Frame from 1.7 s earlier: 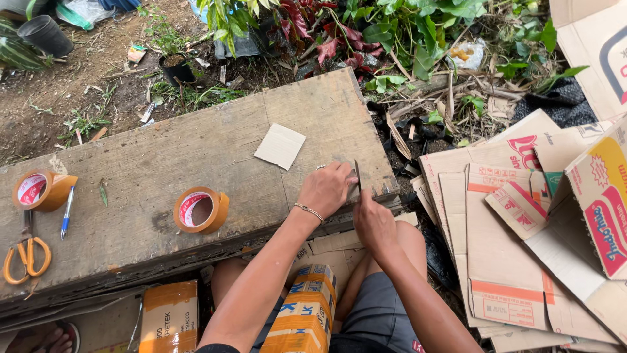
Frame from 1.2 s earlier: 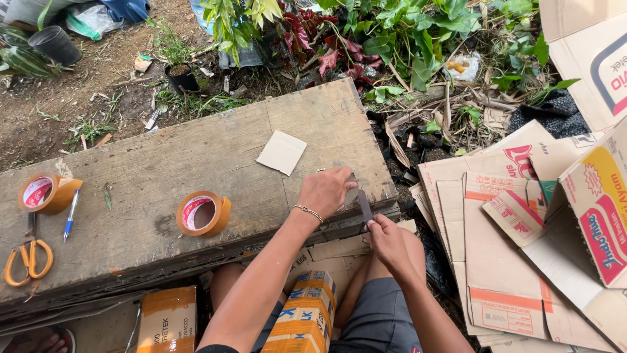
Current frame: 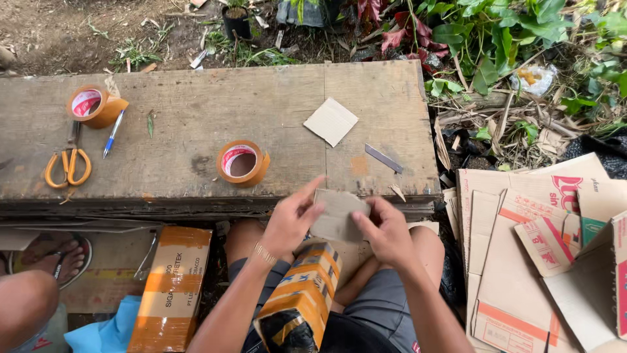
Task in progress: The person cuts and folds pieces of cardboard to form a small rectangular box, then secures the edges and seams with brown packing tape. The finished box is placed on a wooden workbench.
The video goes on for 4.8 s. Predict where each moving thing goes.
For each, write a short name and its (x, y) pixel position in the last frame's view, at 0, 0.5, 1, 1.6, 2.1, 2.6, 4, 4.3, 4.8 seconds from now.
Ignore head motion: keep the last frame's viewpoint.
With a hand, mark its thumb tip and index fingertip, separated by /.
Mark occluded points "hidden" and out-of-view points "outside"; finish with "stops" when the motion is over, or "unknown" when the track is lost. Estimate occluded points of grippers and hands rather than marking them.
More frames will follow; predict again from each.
square cardboard lid piece: (339, 215) (308, 269) (378, 233) (324, 230) (323, 228) (328, 223) (323, 216) (321, 222) (317, 283)
tall taped cardboard box with blue lettering: (300, 297) (295, 292) (322, 238) (325, 251) (322, 247) (324, 242) (313, 233) (307, 236) (306, 291)
left hand: (313, 209)/(309, 187) (272, 328)/(257, 285) (323, 287)/(289, 210) (341, 266)/(323, 204) (330, 265)/(310, 197) (330, 257)/(313, 189) (327, 253)/(306, 184) (310, 239)/(301, 192) (313, 255)/(308, 237)
right hand: (361, 211)/(362, 203) (327, 272)/(323, 273) (382, 252)/(377, 245) (343, 263)/(331, 236) (337, 259)/(330, 237) (342, 255)/(335, 232) (340, 249)/(330, 224) (341, 257)/(328, 232) (328, 275)/(333, 246)

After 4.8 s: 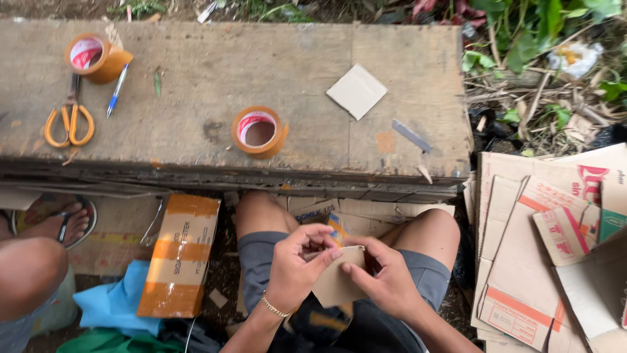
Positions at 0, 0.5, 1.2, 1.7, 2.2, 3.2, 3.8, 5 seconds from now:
metal cutter blade: (411, 135) (411, 135) (410, 173) (425, 176) (426, 143) (423, 155) (423, 163) (418, 164)
square cardboard lid piece: (339, 277) (382, 152) (407, 140) (413, 160) (413, 162) (415, 168) (416, 167) (411, 170)
left hand: (337, 248)/(332, 228) (376, 147)/(374, 140) (405, 136)/(405, 128) (412, 155)/(413, 147) (411, 156)/(411, 154) (413, 160)/(412, 156) (414, 160)/(413, 156) (404, 175)/(408, 168)
right hand: (349, 267)/(355, 237) (407, 181)/(429, 154) (432, 195)/(432, 177) (431, 193)/(421, 196) (424, 167)/(426, 171) (413, 182)/(420, 185) (419, 185)/(422, 192) (413, 187)/(418, 190)

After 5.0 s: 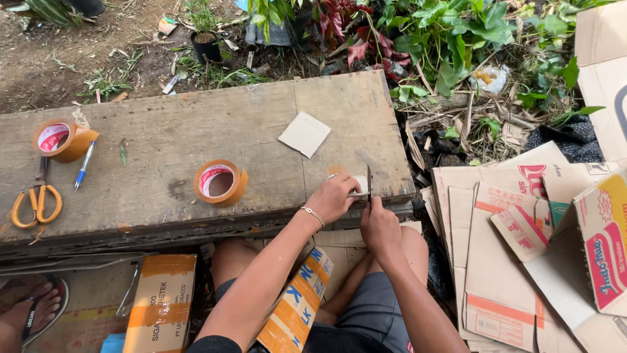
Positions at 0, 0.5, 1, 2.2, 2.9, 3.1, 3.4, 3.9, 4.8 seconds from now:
metal cutter blade: (369, 183) (370, 173) (368, 198) (382, 166) (380, 193) (385, 186) (380, 165) (379, 195) (372, 200)
square cardboard lid piece: (359, 188) (360, 185) (359, 186) (373, 172) (373, 177) (372, 179) (373, 176) (372, 180) (371, 181)
left hand: (355, 194)/(356, 187) (356, 191)/(354, 188) (357, 186)/(351, 184) (360, 181)/(359, 174) stops
right hand: (367, 204)/(372, 206) (365, 198)/(371, 200) (365, 215)/(372, 217) (375, 189)/(382, 192) (377, 209)/(382, 218) (381, 202)/(384, 208) (377, 185)/(383, 190) (379, 207)/(383, 215) (368, 211)/(376, 215)

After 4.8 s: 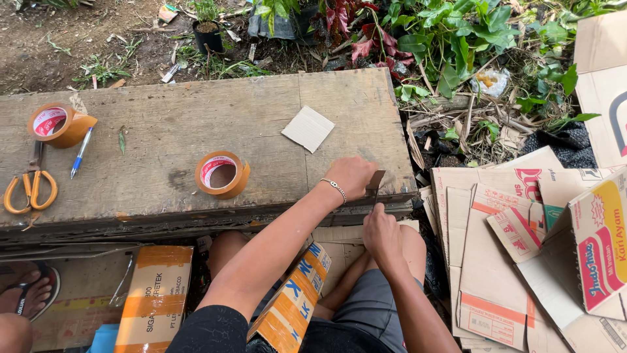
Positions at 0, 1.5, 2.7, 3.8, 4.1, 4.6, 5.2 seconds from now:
metal cutter blade: (375, 199) (318, 181) stops
square cardboard lid piece: (374, 180) (317, 277) (303, 253) (308, 254) (309, 252) (308, 252) (260, 81)
tall taped cardboard box with blue lettering: (292, 297) (282, 313) (304, 269) (307, 270) (309, 267) (308, 265) (278, 146)
left hand: (362, 181)/(366, 173) outside/(246, 310) (312, 289)/(290, 219) (314, 283)/(298, 228) (314, 285)/(297, 228) (313, 284)/(295, 223) (297, 145)/(247, 32)
right hand: (370, 210)/(377, 214) (328, 258)/(321, 250) (306, 285)/(295, 244) (313, 282)/(306, 252) (314, 280)/(302, 252) (322, 286)/(300, 250) (292, 143)/(262, 69)

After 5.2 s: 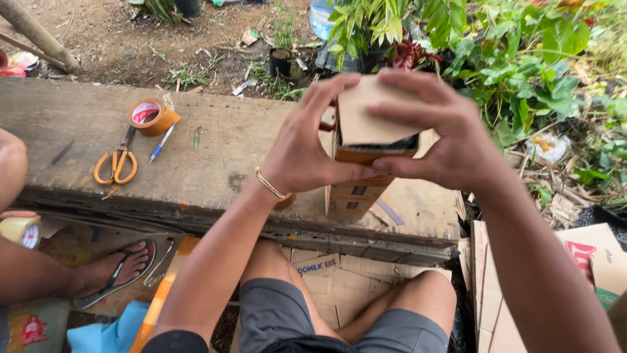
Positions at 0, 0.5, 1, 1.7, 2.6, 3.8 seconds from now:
square cardboard lid piece: (375, 113) (367, 94) (365, 92) (374, 95) stops
tall taped cardboard box with blue lettering: (362, 167) (350, 162) (346, 157) (349, 161) (344, 153) (344, 153)
brown packing tape roll: (285, 201) (285, 201) (285, 201) (285, 201) (285, 201) (334, 215)
left hand: (373, 170)/(356, 71) (359, 131)/(343, 58) (358, 126)/(340, 48) (356, 124)/(339, 47) (301, 113)/(303, 52) (313, 197)/(314, 188)
right hand: (373, 166)/(366, 102) (374, 142)/(364, 95) (377, 138)/(362, 97) (374, 128)/(364, 91) (387, 145)/(384, 66) (352, 250)/(358, 208)

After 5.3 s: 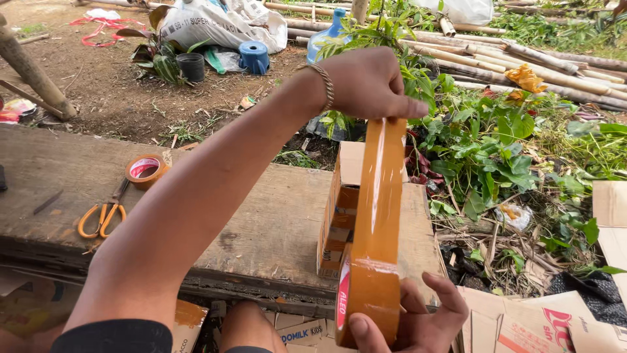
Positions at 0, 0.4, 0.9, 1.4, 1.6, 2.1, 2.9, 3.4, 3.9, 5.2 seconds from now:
brown packing tape roll: (368, 297) (365, 251) (368, 249) (369, 240) (370, 239) (362, 253) (366, 257) (367, 267) (370, 263) (368, 256)
left hand: (417, 114)/(379, 124) (410, 99)/(357, 111) (373, 129)/(355, 127) (372, 129)/(360, 118) (372, 130)/(359, 121) (368, 149)/(354, 146) (366, 158)/(349, 169) (349, 194)/(356, 193) (310, 130)/(372, 156) (344, 218)/(343, 145)
right hand: (361, 307)/(426, 276) (366, 258)/(428, 225) (371, 253)/(434, 220) (374, 247)/(434, 217) (377, 245)/(435, 216) (362, 269)/(419, 250) (383, 287)/(426, 266) (386, 286)/(430, 263) (393, 283)/(442, 255) (381, 248)/(373, 238)

